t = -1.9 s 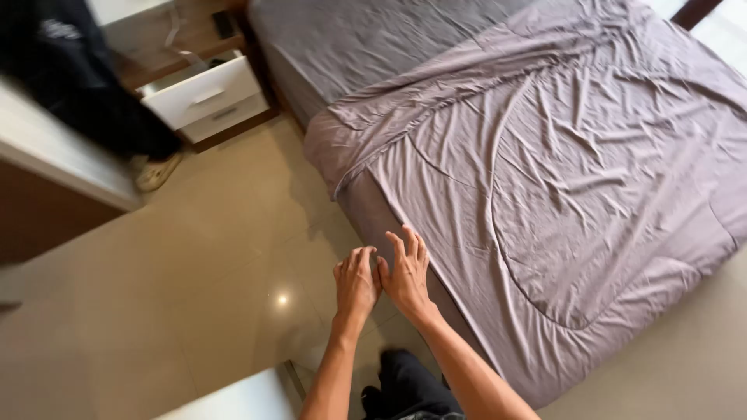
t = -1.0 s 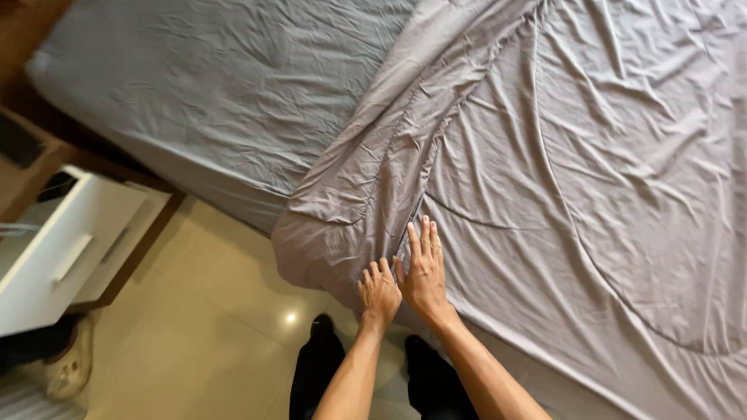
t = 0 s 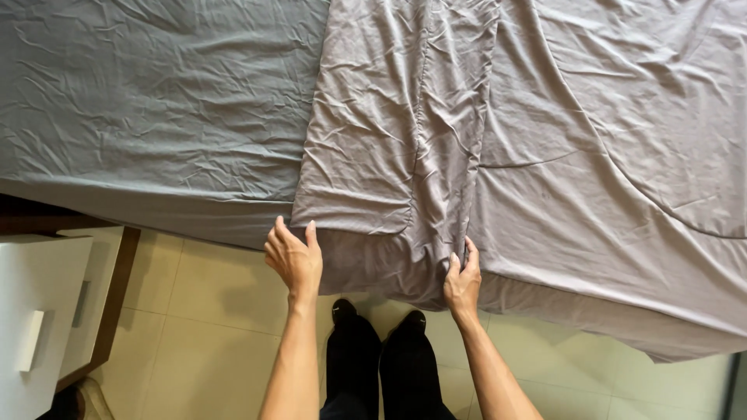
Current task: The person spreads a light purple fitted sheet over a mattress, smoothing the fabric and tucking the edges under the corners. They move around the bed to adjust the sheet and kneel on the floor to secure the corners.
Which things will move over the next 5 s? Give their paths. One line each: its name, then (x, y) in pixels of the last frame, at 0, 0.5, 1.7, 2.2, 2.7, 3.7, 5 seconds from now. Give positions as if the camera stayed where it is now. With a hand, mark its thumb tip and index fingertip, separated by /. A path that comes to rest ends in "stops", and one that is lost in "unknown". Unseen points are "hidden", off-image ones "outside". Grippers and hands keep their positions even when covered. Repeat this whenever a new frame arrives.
light purple quilted bed cover: (537, 146) (527, 147) (553, 170) (546, 162) (528, 150) (496, 168) (463, 150)
left hand: (314, 224)/(286, 218) (284, 241)/(280, 250) (280, 236)/(275, 244) (283, 237)/(274, 251) (307, 143)/(293, 144) (300, 223)/(289, 220) (338, 304)/(318, 301)
right hand: (455, 254)/(467, 238) (452, 273)/(464, 258) (463, 307)/(466, 305) (458, 303)/(460, 300) (433, 213)/(459, 205) (425, 264)/(438, 269) (472, 320)/(497, 310)

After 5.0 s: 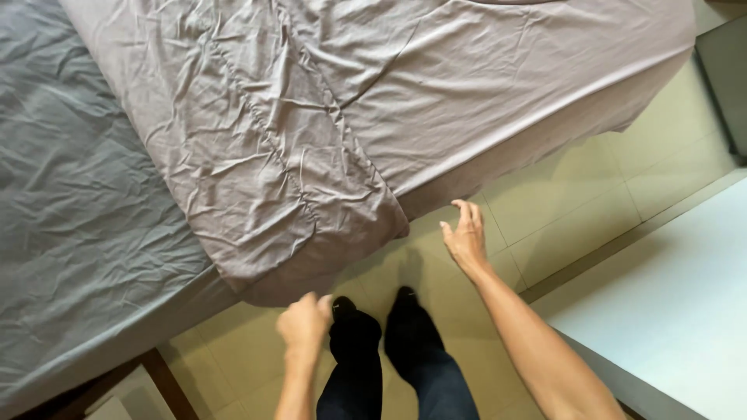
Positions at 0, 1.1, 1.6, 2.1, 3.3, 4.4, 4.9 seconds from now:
light purple quilted bed cover: (362, 99) (362, 99) (362, 99) outside outside outside outside
left hand: (329, 297)/(312, 307) (474, 183)/(475, 172) (563, 106)/(551, 93) (584, 99)/(575, 78) outside outside outside
right hand: (443, 225)/(456, 202) (582, 134)/(575, 116) (591, 54)/(590, 39) (623, 41)/outside outside outside outside

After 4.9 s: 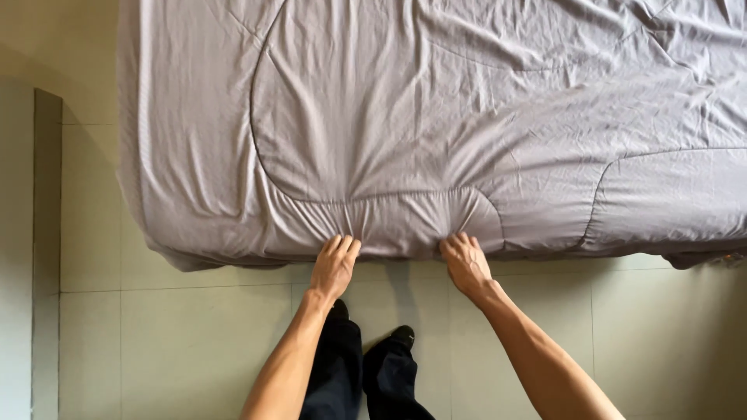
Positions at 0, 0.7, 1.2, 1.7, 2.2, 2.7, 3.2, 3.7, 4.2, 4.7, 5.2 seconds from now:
light purple quilted bed cover: (432, 99) (446, 107) (496, 108) (525, 103) (521, 72) (567, 91) (580, 98) (583, 86) (639, 90) (645, 98) (672, 97)
left hand: (353, 256)/(354, 250) (412, 261)/(408, 243) (517, 223)/(518, 209) (511, 238)/(511, 239) (518, 246)/(514, 239) (638, 245)/(644, 215) (639, 239)/(640, 233) (664, 234)/(665, 229) outside outside outside
right hand: (454, 261)/(446, 251) (488, 266)/(488, 249) (571, 233)/(570, 214) (573, 251)/(568, 245) (569, 259)/(567, 252) (714, 236)/(720, 203) (725, 239)/(718, 231) (733, 248)/(724, 240) outside outside outside

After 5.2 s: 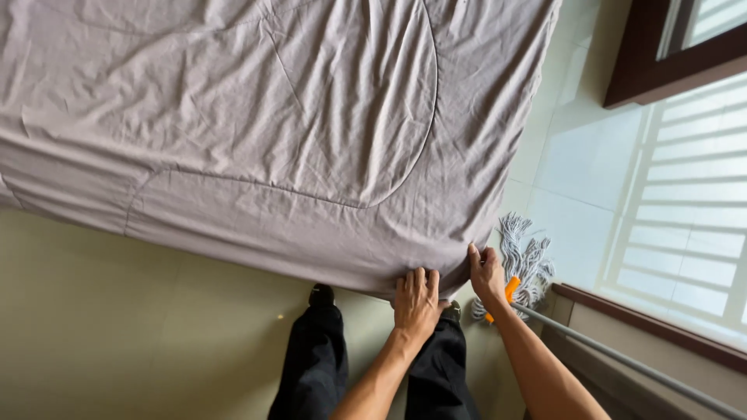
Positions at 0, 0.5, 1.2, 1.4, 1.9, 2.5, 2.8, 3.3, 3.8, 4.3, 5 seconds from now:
light purple quilted bed cover: (274, 99) (309, 110) (315, 136) (318, 130) (344, 89) (352, 39) (356, 33) outside (380, 7) (407, 6) outside
left hand: (445, 301)/(433, 273) (440, 294)/(435, 287) (422, 293)/(419, 300) (449, 280)/(442, 289) (538, 159)/(511, 141) (516, 99)/(503, 81) (524, 84)/(515, 72) (539, 95)/(536, 93) (540, 37)/(533, 32) (500, 157)/(500, 161) (526, 153)/(533, 156)
right hand: (471, 246)/(478, 256) (472, 264)/(476, 275) (495, 208)/(498, 226) (518, 196)/(522, 200) (563, 130)/(563, 109) (560, 22)/outside outside outside outside (553, 56)/(532, 47) (563, 74)/(560, 77)

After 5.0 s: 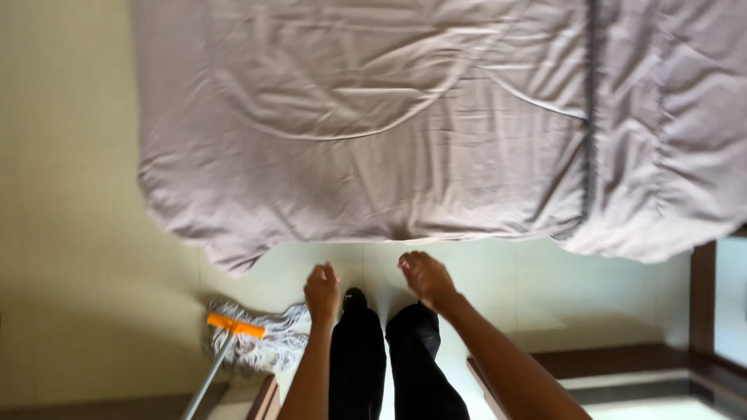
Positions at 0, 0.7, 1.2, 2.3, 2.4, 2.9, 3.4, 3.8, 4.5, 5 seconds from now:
light purple quilted bed cover: (432, 99) (432, 99) (487, 79) (526, 89) (521, 95) (508, 100) (505, 98) (508, 98) (493, 47) (465, 43)
left hand: (330, 265)/(333, 276) (602, 234)/(580, 222) (660, 197)/(625, 190) (673, 268)/(644, 260) (654, 262)/(626, 260) (707, 249)/(652, 243) (686, 242)/(647, 243) (680, 224)/(649, 230) (621, 82)/(612, 85) (642, 46)/(623, 80)
right hand: (404, 265)/(404, 265) (570, 312)/(574, 304) (641, 257)/(622, 268) outside/(733, 303) outside/(727, 302) (662, 307)/(635, 290) (644, 288)/(626, 276) (671, 294)/(656, 280) (725, 127)/(722, 122) (701, 116)/(694, 120)

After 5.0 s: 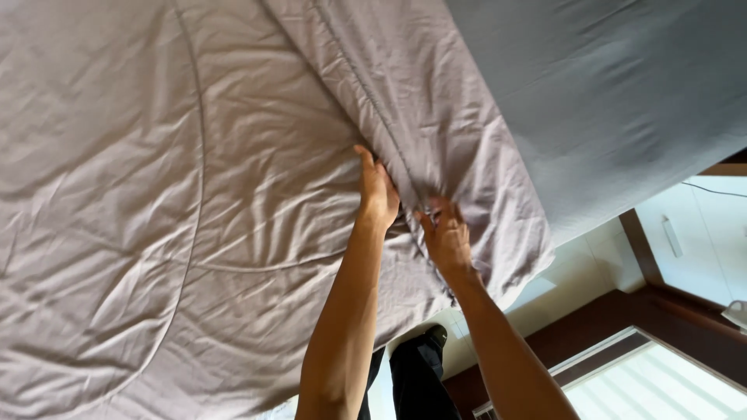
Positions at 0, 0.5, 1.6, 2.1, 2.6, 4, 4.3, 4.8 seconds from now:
light purple quilted bed cover: (222, 192) (239, 183) (304, 191) (341, 224) (339, 237) (64, 312) stops
left hand: (363, 147)/(388, 155) (417, 159)/(419, 151) (498, 268)/(471, 277) (534, 309)/(505, 285) (533, 320)/(506, 300) outside outside outside
right hand: (447, 202)/(448, 202) (448, 200)/(460, 201) (513, 308)/(538, 305) (535, 316)/(512, 310) (531, 336)/(534, 320) outside outside outside

